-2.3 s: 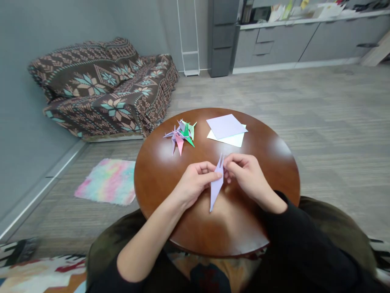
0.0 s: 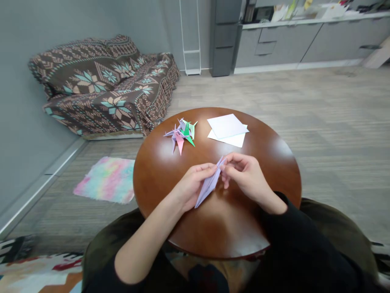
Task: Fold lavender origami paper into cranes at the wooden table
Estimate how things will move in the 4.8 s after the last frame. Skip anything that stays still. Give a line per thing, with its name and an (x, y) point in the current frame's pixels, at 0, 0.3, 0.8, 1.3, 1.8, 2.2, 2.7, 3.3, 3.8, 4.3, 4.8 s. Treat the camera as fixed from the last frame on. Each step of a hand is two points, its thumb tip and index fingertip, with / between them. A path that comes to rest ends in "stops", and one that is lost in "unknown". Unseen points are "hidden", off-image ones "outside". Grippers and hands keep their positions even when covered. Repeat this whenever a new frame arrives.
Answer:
partly folded lavender paper crane: (210, 184) (210, 184) (210, 184) (213, 175) (215, 181) (218, 175) (215, 181) (215, 184) (219, 184) stops
left hand: (222, 167)/(222, 176) (225, 167)/(224, 177) (224, 168)/(222, 176) (222, 167)/(218, 171) (225, 172)/(221, 174) (226, 174)/(223, 182) (226, 178)/(225, 184) (222, 171)/(218, 172) (224, 170)/(216, 165) (216, 163)/(211, 161) (218, 167)/(214, 170)
right hand: (218, 167)/(222, 169) (218, 166)/(221, 169) (219, 168)/(222, 170) (217, 166)/(219, 168) (238, 146)/(237, 161) (226, 174)/(228, 171) (226, 179)/(234, 181) (222, 167)/(223, 168) (219, 169)/(224, 172) (213, 172)/(215, 176) (213, 174)/(218, 180)

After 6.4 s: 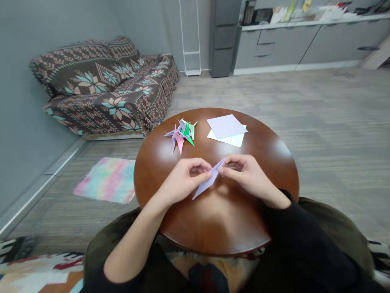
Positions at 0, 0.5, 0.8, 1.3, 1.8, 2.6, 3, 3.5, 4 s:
partly folded lavender paper crane: (209, 180) (206, 191) (199, 195) (207, 184) (211, 178) (218, 176) (216, 181) stops
left hand: (215, 176)/(215, 175) (222, 181)/(216, 183) (217, 188)/(212, 190) (220, 176)/(214, 171) (220, 171)/(214, 174) (216, 163)/(212, 164) (215, 165)/(209, 168) (198, 150)/(196, 153) (214, 164)/(210, 165)
right hand: (217, 171)/(220, 173) (220, 181)/(220, 180) (230, 175)/(232, 176) (215, 170)/(219, 174) (217, 170)/(218, 172) (212, 170)/(217, 169) (211, 171)/(214, 174) (209, 175)/(214, 179) (211, 173)/(213, 176)

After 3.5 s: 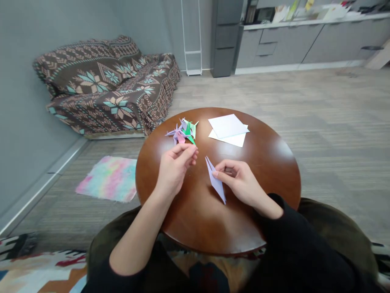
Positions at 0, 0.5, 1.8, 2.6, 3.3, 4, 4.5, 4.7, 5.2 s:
partly folded lavender paper crane: (216, 181) (217, 180) (217, 179) (216, 179) (218, 178) (219, 183) (218, 184) (219, 184) (213, 173)
left hand: (200, 149)/(198, 152) (215, 163)/(211, 164) (216, 162)/(213, 163) (220, 168)/(216, 167) (206, 153)/(206, 156) (227, 177)/(221, 178) (227, 176)/(224, 175) (225, 175)/(221, 174) (212, 165)/(217, 160)
right hand: (211, 174)/(216, 178) (213, 172)/(215, 175) (213, 169)/(215, 173) (213, 169)/(216, 173) (213, 170)/(216, 173) (239, 146)/(240, 153) (224, 162)/(228, 163) (236, 149)/(238, 154) (219, 168)/(217, 165)

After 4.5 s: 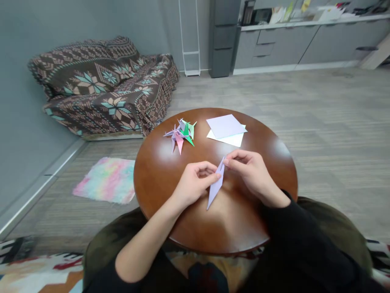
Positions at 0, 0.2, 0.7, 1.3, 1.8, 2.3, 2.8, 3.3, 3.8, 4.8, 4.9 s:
partly folded lavender paper crane: (216, 184) (217, 184) (210, 174) (217, 170) (217, 169) (215, 173) (216, 172) (217, 172) (218, 172) (218, 162) (225, 153)
left hand: (224, 177)/(222, 175) (223, 175)/(219, 174) (210, 166)/(215, 161) (214, 171)/(213, 160) (218, 174)/(215, 164) (217, 169)/(213, 168) (218, 168)/(215, 166) (221, 168)/(213, 171) (222, 169)/(215, 167) (216, 163)/(206, 155) (203, 153)/(210, 156)
right hand: (222, 163)/(225, 163) (233, 150)/(235, 154) (216, 169)/(214, 165) (223, 169)/(219, 167) (220, 169)/(218, 168) (217, 174)/(221, 170) (216, 164)/(223, 169) (218, 167)/(224, 170) (219, 168)/(226, 161) (221, 165)/(229, 154) (225, 162)/(228, 153)

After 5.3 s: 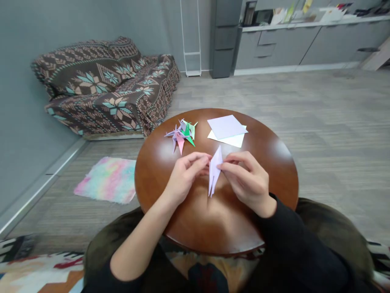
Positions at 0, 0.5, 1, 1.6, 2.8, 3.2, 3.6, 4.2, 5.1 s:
partly folded lavender paper crane: (215, 168) (216, 161) (215, 163) (216, 164) (217, 171) (216, 173) (218, 175) (216, 176) (215, 160)
left hand: (209, 158)/(212, 158) (216, 166)/(218, 158) (214, 167)/(215, 164) (215, 166)/(215, 164) (219, 167)/(215, 162) (219, 167)/(215, 164) (221, 168)/(218, 165) (214, 165)/(213, 170) (214, 161)/(211, 158)
right hand: (227, 167)/(216, 169) (218, 166)/(220, 165) (216, 167)/(218, 165) (219, 165)/(221, 161) (219, 167)/(220, 161) (218, 166)/(219, 167) (220, 166)/(221, 171) (215, 170)/(216, 174) (221, 165)/(222, 160)

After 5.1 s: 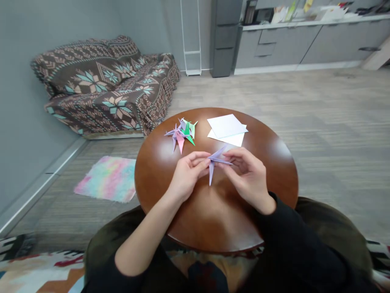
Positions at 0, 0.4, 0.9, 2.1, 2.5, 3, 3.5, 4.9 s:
partly folded lavender paper crane: (215, 160) (215, 175) (212, 189) (206, 185) (208, 169) (202, 183) (205, 181) (214, 176)
left hand: (214, 160)/(211, 157) (220, 169)/(215, 165) (222, 173)/(217, 177) (222, 169)/(219, 170) (218, 166)/(218, 167) (214, 162)/(211, 164) (217, 164)/(212, 164) (214, 183)/(210, 172)
right hand: (221, 164)/(222, 159) (213, 171)/(218, 176) (219, 172)/(222, 169) (223, 169)/(222, 172) (223, 168)/(221, 169) (218, 170)/(214, 167) (215, 169)/(215, 169) (215, 172)/(214, 180)

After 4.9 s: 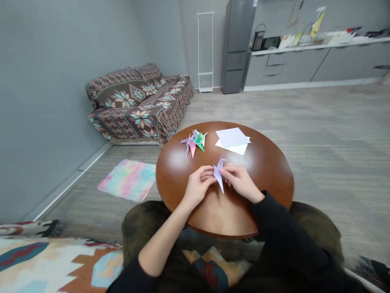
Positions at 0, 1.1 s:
right hand: (219, 170)/(219, 178) (215, 177)/(222, 170)

